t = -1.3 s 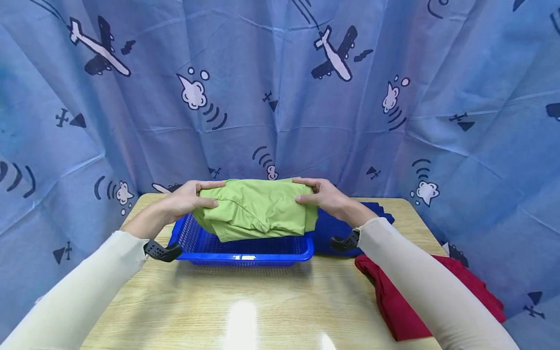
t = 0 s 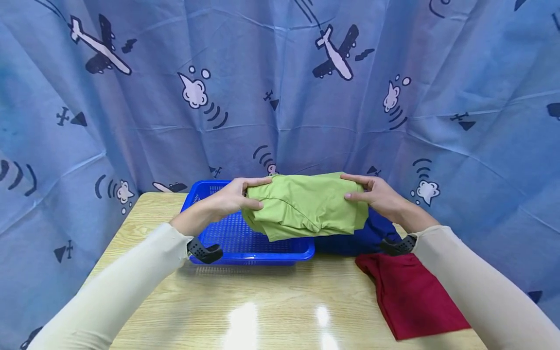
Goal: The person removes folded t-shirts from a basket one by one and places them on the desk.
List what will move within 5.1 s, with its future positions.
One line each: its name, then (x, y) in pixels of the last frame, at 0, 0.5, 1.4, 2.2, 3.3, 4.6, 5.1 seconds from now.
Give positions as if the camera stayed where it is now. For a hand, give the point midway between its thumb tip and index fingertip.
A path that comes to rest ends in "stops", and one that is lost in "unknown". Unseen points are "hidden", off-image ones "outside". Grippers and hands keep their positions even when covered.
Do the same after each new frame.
light green folded t-shirt: (306, 205) (330, 208) (363, 222) (383, 242) (382, 278) (348, 292) (348, 292)
left hand: (277, 193) (297, 196) (328, 212) (347, 235) (343, 268) (309, 281) (308, 282)
right hand: (351, 185) (373, 187) (404, 202) (424, 221) (419, 256) (393, 275) (392, 276)

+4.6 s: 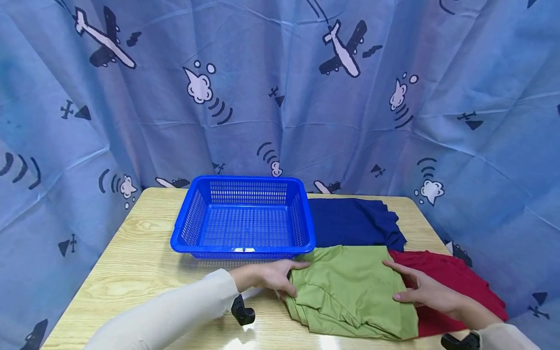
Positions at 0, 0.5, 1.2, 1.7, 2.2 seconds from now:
right hand: (397, 275) (396, 276) (398, 277) (405, 264) unknown

